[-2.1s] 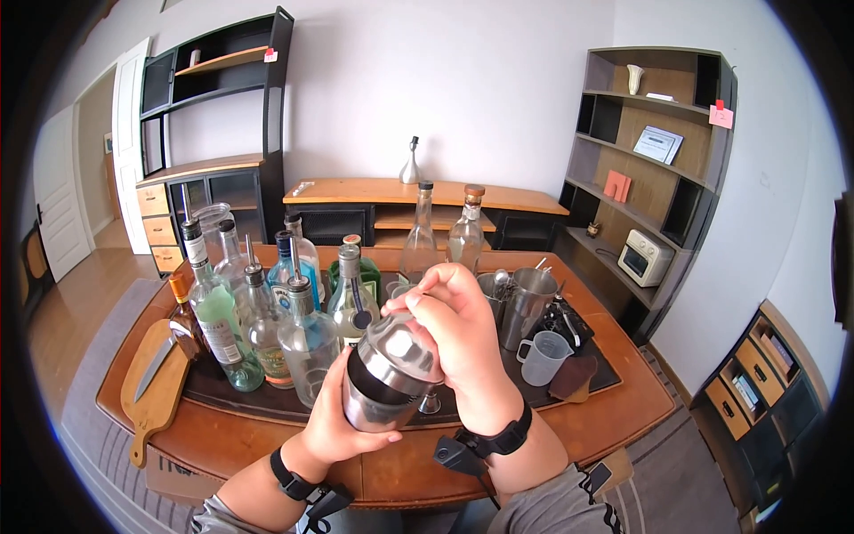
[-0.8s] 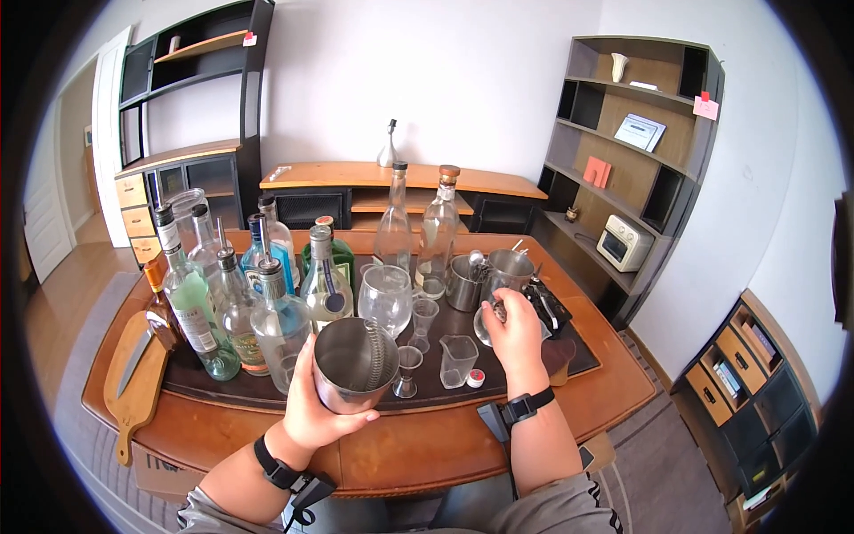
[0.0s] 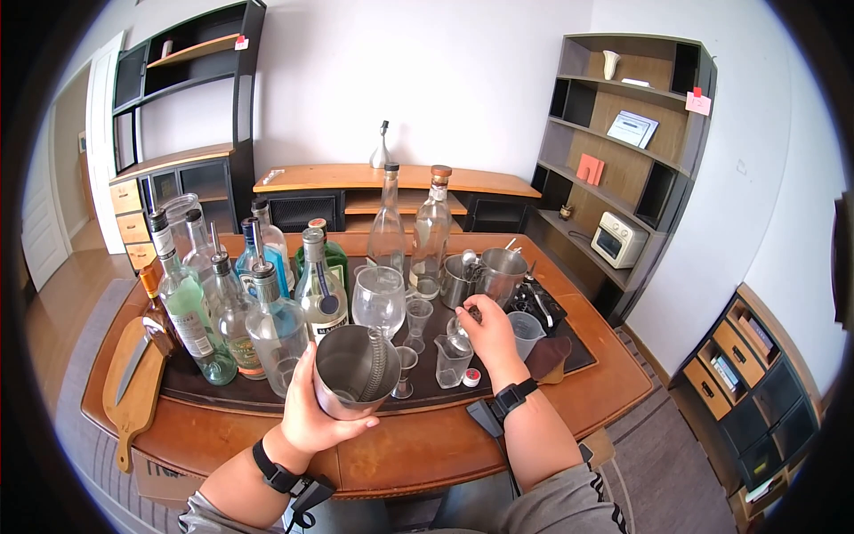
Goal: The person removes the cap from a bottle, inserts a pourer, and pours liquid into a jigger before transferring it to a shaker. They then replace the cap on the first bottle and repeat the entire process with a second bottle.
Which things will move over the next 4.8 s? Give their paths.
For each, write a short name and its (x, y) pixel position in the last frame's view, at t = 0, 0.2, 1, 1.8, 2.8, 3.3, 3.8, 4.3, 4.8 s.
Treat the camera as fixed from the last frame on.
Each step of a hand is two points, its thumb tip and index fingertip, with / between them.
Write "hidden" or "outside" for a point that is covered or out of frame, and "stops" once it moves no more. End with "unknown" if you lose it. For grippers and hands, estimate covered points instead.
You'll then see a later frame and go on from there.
metal coil spring: (378, 360) (379, 361) (380, 365) (382, 347) (421, 305) (401, 315) (408, 303) (429, 287) (450, 263)
left hand: (374, 428)/(309, 341) (374, 429)/(310, 342) (374, 431)/(314, 347) (379, 428)/(325, 352) (373, 418)/(318, 337) stops
right hand: (459, 312)/(467, 308) (456, 314)/(464, 312) (447, 325)/(457, 325) (374, 360)/(385, 322) (489, 282)/(494, 266) (464, 306)/(474, 295) (483, 297)/(492, 284) (513, 292)/(531, 279) (555, 271)/(575, 255)

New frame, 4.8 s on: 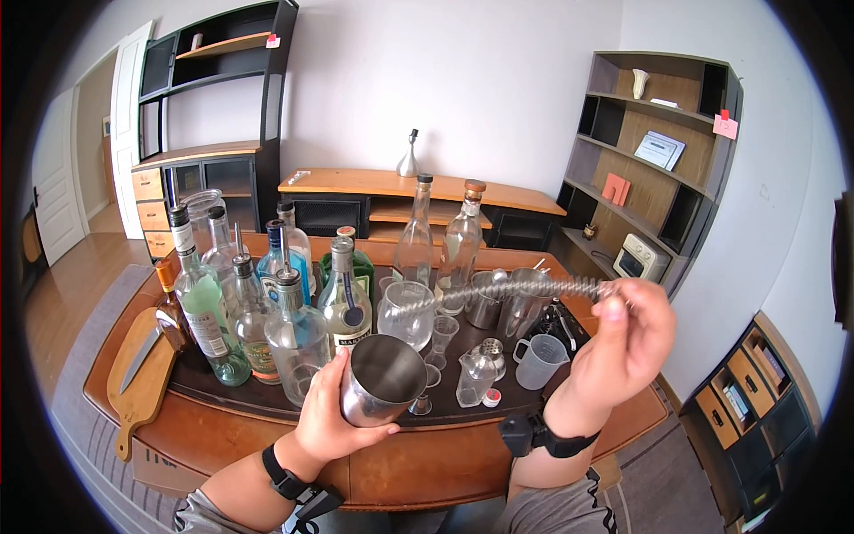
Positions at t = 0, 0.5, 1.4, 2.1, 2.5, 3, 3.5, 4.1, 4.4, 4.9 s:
steel cocktail shaker tin: (382, 380) (383, 381) (386, 384) (361, 367) (361, 368) (359, 368) (352, 367) (294, 347) (295, 348) (312, 359)
metal coil spring: (494, 288) (521, 255) (505, 277) hidden hidden hidden hidden hidden hidden hidden
clear stemmed wine glass: (407, 314) (407, 314) (407, 314) (407, 314) (407, 314) (408, 310) (457, 291) (379, 356) (371, 346) (376, 345)
left hand: (391, 433)/(342, 349) (389, 433)/(339, 348) (393, 438)/(347, 356) (381, 421)/(315, 338) (381, 418)/(313, 338) (380, 420)/(310, 340) (376, 422)/(299, 339) (340, 401)/(246, 322) (343, 405)/(250, 323) (356, 416)/(258, 333)
right hand: (600, 303)/(622, 289) (562, 252)/(565, 249) (517, 276)/(512, 267) (529, 258)/(535, 240) (402, 326)/(419, 266) (388, 315)/(422, 266) (443, 302)/(502, 227) (360, 378)/(374, 292) (351, 361)/(375, 288) (351, 355)/(375, 290)

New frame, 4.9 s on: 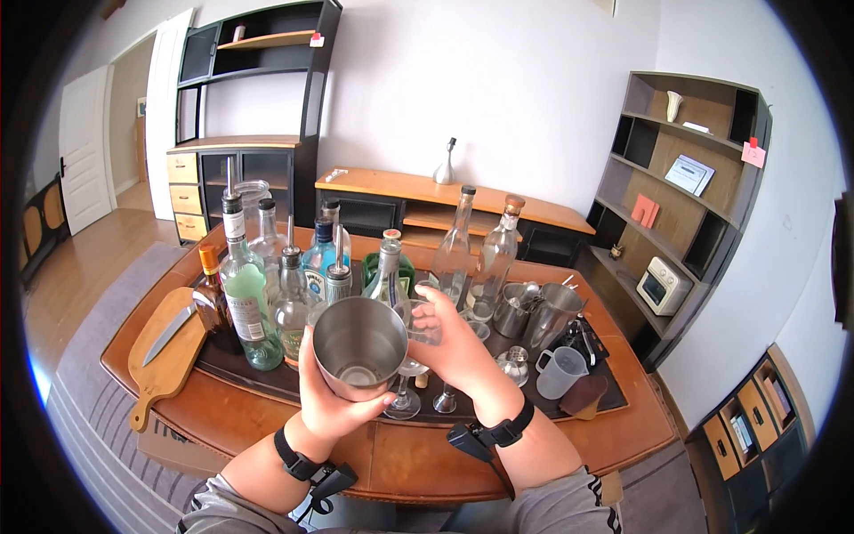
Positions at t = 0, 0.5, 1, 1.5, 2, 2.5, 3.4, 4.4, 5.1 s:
steel cocktail shaker tin: (359, 348) (359, 334) (360, 315) (365, 307) (365, 288) (372, 288) (369, 324) (410, 447) (454, 413)
clear stemmed wine glass: (415, 342) (418, 358) (419, 363) (419, 364) (418, 363) (421, 364) (427, 345) (417, 326) (417, 326)
left hand: (393, 404)/(310, 321) (358, 384)/(321, 305) (345, 357)/(394, 291) (335, 348)/(413, 296) (352, 305)/(418, 291) (369, 309)/(441, 317) (395, 369)/(306, 308) (360, 455)/(383, 388) (443, 471)/(428, 370)
right hand: (393, 349)/(418, 291) (413, 385)/(422, 295) (409, 387)/(422, 295) (409, 386)/(424, 291) (408, 384)/(423, 288) (413, 382)/(423, 291) (408, 355)/(430, 283) (433, 330)/(456, 273) (525, 354)/(522, 341)

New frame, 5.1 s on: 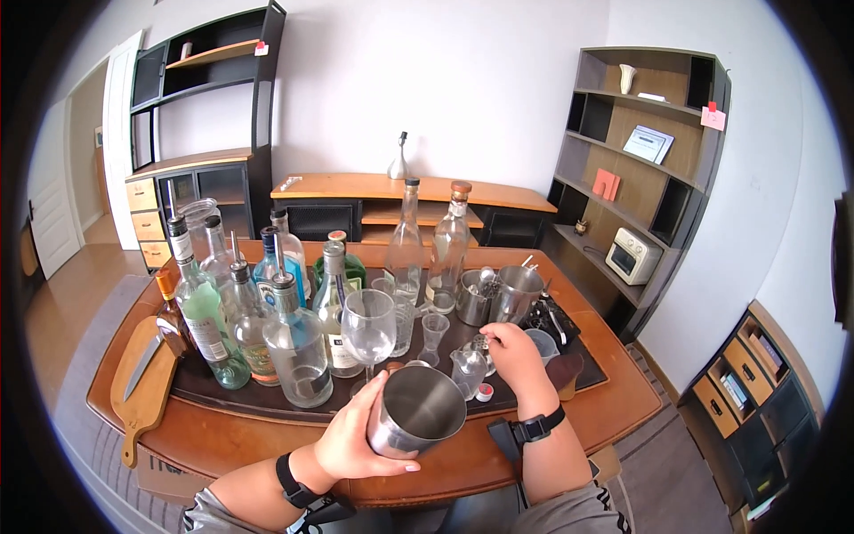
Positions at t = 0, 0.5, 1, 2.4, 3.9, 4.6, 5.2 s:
steel cocktail shaker tin: (415, 413) (423, 409) (428, 416) (402, 406) (376, 414) (534, 338) (511, 319)
steel shaker strainer lid: (478, 354) (473, 355) (481, 335) (424, 367) (383, 381) (639, 294) (548, 300)
left hand: (415, 472)/(381, 371) (422, 465)/(399, 373) (421, 470)/(409, 378) (419, 450)/(380, 364) (396, 455)/(338, 358) (396, 439)/(343, 358) (368, 403)/(323, 343)
right hand: (488, 342)/(483, 329) (476, 356)/(475, 334) (486, 338)/(491, 314) (443, 369)/(427, 326) (383, 453)/(411, 321) (578, 363)/(679, 291) (511, 337)/(581, 299)

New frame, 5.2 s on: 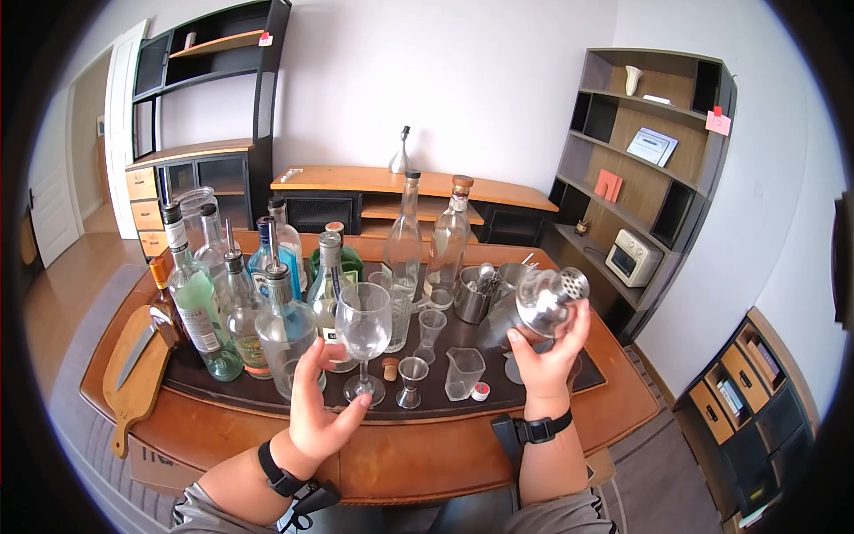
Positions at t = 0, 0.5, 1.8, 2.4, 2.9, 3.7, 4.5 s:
steel cocktail shaker tin: (511, 318) (501, 331) (490, 331) stops
steel shaker strainer lid: (550, 299) (517, 290) (502, 290) stops
clear stemmed wine glass: (364, 322) (364, 322) (364, 324) (361, 327) (338, 324) (327, 332) (340, 362)
left hand: (361, 400)/(316, 337) (361, 384)/(317, 320) (372, 369)/(337, 323) (367, 358)/(359, 328) (325, 366)/(341, 325) (290, 374)/(331, 340) (321, 425)/(350, 356)
right hand: (510, 336)/(583, 299) (491, 326)/(545, 286) (481, 322)/(529, 280) stops

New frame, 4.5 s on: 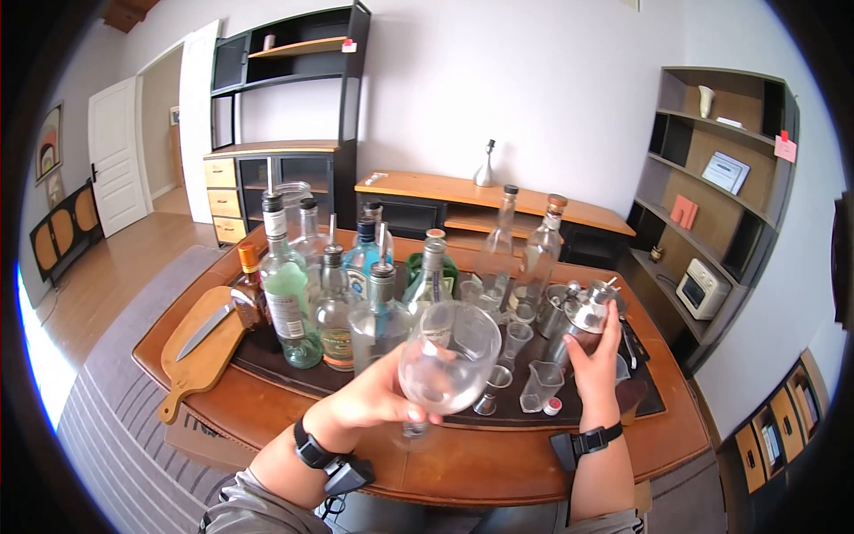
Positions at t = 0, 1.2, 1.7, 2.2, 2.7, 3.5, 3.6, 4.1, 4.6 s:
clear stemmed wine glass: (447, 360) (435, 343) (457, 352) (456, 337) stops
wide clear bottle with pourer: (382, 334) (382, 334) (382, 334) (382, 334) (382, 334) (382, 334) (387, 334) (384, 338) (376, 361)
left hand: (420, 418)/(449, 357) (420, 401)/(451, 344) (468, 391)/(441, 334) (468, 373)/(443, 330) (470, 395)/(414, 330) (408, 340)/(359, 278) (408, 342)/(360, 278) (405, 339)/(359, 277) (399, 384)/(322, 287)

